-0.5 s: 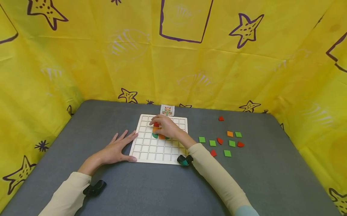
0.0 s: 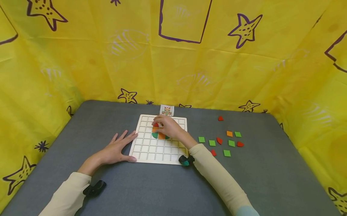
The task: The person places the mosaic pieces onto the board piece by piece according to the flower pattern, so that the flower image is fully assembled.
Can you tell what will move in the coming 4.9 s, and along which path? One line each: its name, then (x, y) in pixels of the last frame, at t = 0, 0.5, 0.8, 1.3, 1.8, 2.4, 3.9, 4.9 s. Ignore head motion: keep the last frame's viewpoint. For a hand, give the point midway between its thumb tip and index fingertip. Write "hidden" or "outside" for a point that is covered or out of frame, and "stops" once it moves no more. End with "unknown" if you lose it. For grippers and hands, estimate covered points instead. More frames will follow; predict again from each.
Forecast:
light green square tile: (202, 139) (202, 139) (202, 139) (202, 139) (202, 139) (203, 139) (176, 139) (161, 143)
right hand: (150, 129) (164, 128) (174, 126) (191, 129) (201, 134) (200, 139) (172, 137) (157, 141)

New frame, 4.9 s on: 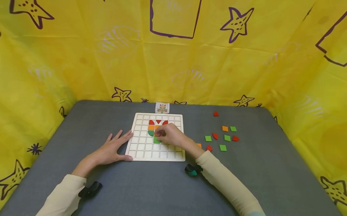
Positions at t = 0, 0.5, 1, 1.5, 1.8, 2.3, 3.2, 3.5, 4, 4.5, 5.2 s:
red quarter-circle tile: (216, 114) (216, 114) (216, 114) (216, 114) (216, 114) (216, 114) (215, 114) (215, 116) (212, 119) (203, 125) (180, 134)
right hand: (153, 139) (152, 138) (152, 139) (164, 133) (179, 127) (198, 120) (214, 115) (214, 115) (211, 117) (202, 124) (178, 132)

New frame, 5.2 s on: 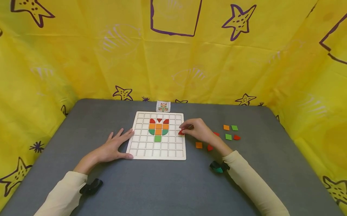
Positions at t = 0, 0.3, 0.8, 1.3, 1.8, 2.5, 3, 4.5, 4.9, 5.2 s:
red quarter-circle tile: (181, 133) (174, 135) (165, 140) stops
right hand: (179, 131) (172, 133) (162, 138) (161, 139) (160, 139) (166, 135) (186, 132) (216, 136) (216, 132) (213, 129)

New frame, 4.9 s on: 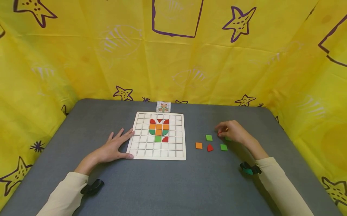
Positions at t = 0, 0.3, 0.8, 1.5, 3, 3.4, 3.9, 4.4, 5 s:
red quarter-circle tile: (219, 132) (215, 129) (205, 129) (187, 128) (153, 139) stops
right hand: (216, 133) (213, 130) (201, 130) (182, 130) (147, 137) (144, 138) (144, 138) (145, 139) (150, 135)

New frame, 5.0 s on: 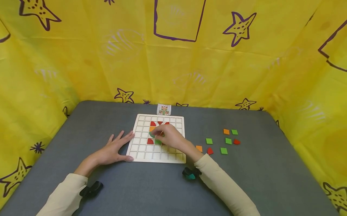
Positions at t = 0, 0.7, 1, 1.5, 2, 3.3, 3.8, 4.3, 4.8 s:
light green square tile: (235, 132) (235, 132) (235, 132) (235, 132) (235, 131) (216, 133) (206, 135) (196, 134) (186, 135)
right hand: (150, 138) (184, 124) (199, 124) (225, 126) (233, 132) (215, 131) (205, 133) (194, 132) (185, 133)

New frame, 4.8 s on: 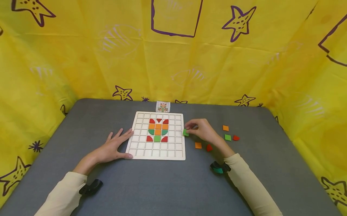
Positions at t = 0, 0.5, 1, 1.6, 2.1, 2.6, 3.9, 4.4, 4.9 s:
light green square tile: (185, 133) (179, 135) (173, 139) stops
light green square tile: (209, 138) (209, 138) (209, 138) (209, 138) (209, 138) hidden (209, 138) (208, 137) (201, 136)
right hand: (184, 130) (176, 132) (170, 137) (168, 138) (172, 136) (187, 131) (208, 138) (207, 136) (199, 134)

